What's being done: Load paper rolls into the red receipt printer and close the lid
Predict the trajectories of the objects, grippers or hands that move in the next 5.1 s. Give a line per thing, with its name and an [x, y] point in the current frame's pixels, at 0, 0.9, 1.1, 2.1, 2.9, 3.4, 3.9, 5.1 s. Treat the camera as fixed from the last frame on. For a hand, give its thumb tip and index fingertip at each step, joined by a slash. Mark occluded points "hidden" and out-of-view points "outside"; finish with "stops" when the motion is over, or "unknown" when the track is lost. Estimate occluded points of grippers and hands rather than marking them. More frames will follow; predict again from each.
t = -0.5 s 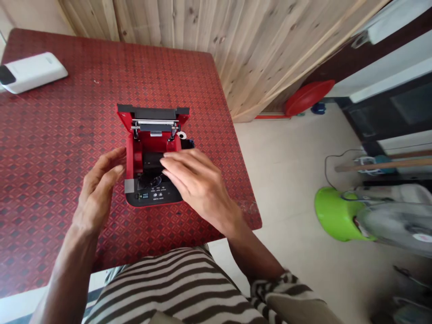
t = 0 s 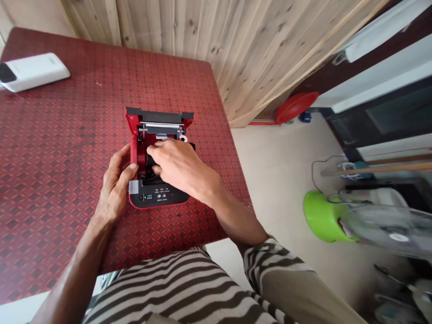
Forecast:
black paper roll with white end: [153, 159] [195, 176] stops
black paper roll with white end: [184, 140] [184, 140] [184, 140] [221, 163] [149, 159] [151, 160] [158, 163] hidden
right hand: [154, 161]/[151, 162] [196, 182]/[192, 167] [203, 154]/[197, 143] [214, 193]/[214, 157] [163, 162]/[155, 164] [157, 157]/[154, 163] [168, 186]/[162, 189] [181, 196]/[176, 187]

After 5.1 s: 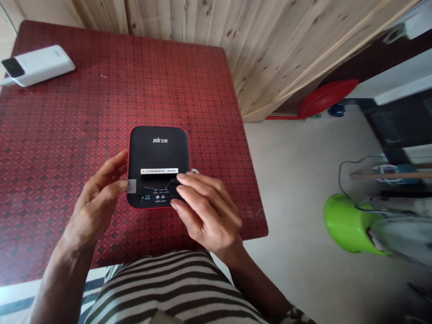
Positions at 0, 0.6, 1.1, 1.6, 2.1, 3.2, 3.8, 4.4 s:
black paper roll with white end: [195, 172] [195, 172] [195, 172] [195, 172] [195, 172] [199, 171] [153, 156] [151, 158]
black paper roll with white end: hidden hidden [159, 160] [182, 151] [212, 139] [197, 140] stops
right hand: [178, 199]/[172, 190] [205, 180]/[199, 175] [172, 161]/[165, 160] unknown

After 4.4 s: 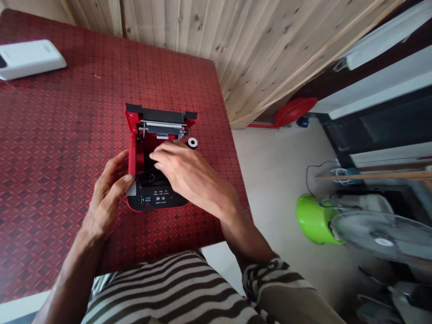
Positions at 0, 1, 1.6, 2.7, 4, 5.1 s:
black paper roll with white end: [152, 161] hidden hidden [161, 163] [205, 175] [194, 178]
black paper roll with white end: [192, 144] [192, 144] [192, 144] [192, 144] [192, 144] [234, 142]
left hand: [130, 174]/[131, 152] [145, 169]/[136, 139] [143, 172]/[137, 144] [140, 185]/[132, 155] [132, 172]/[132, 153] [131, 172]/[131, 154]
right hand: [154, 166]/[149, 168] [169, 194]/[166, 198] [169, 193]/[165, 195] [194, 181]/[190, 178] [199, 181]/[200, 169] [221, 153]/[220, 140]

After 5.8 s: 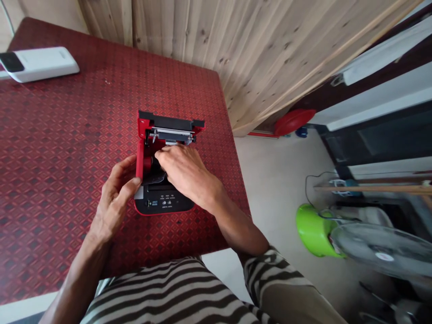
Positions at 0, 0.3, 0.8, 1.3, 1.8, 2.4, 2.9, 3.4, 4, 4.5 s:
red and black receipt printer with hinged lid: [166, 166] [165, 165] [165, 166] [169, 172] [166, 173] [167, 175] [168, 175] [166, 165] stops
black paper roll with white end: [158, 165] [158, 165] [167, 167] hidden hidden hidden hidden [164, 167] [157, 164] [216, 149]
left hand: [139, 177]/[139, 158] [139, 176]/[139, 159] [115, 92]/[134, 106] [154, 160]/[151, 145] [152, 170]/[146, 152] [144, 186]/[140, 160] [146, 184]/[142, 160] [143, 181]/[140, 157] [141, 172]/[140, 151] [140, 170]/[140, 152]
right hand: [163, 159]/[159, 166] [165, 160]/[158, 164] [171, 194]/[162, 195] [176, 195]/[166, 195] [174, 192]/[164, 192] [205, 190]/[201, 182] [209, 184]/[205, 180] [179, 171]/[168, 165] [162, 160]/[156, 161] [208, 154]/[211, 146]

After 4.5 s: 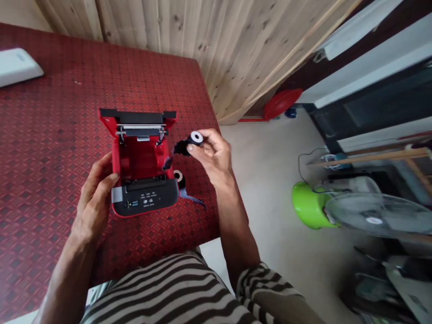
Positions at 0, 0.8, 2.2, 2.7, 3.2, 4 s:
black paper roll with white end: [178, 178] [183, 175] hidden [145, 166] [151, 164] hidden
black paper roll with white end: [194, 141] [178, 150] stops
left hand: [118, 173]/[117, 154] [120, 171]/[119, 153] [119, 174]/[119, 154] [85, 142]/[108, 140] unknown
right hand: [186, 147]/[190, 139] [181, 183]/[175, 173] unknown

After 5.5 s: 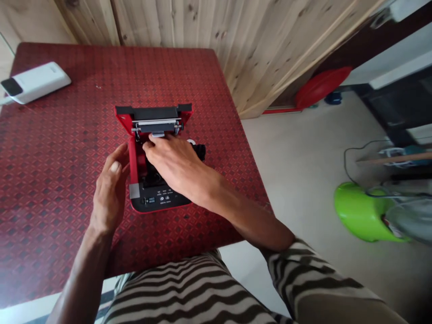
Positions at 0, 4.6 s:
black paper roll with white end: [192, 144] [156, 161]
right hand: [152, 151]/[147, 155] [160, 158]/[157, 164]

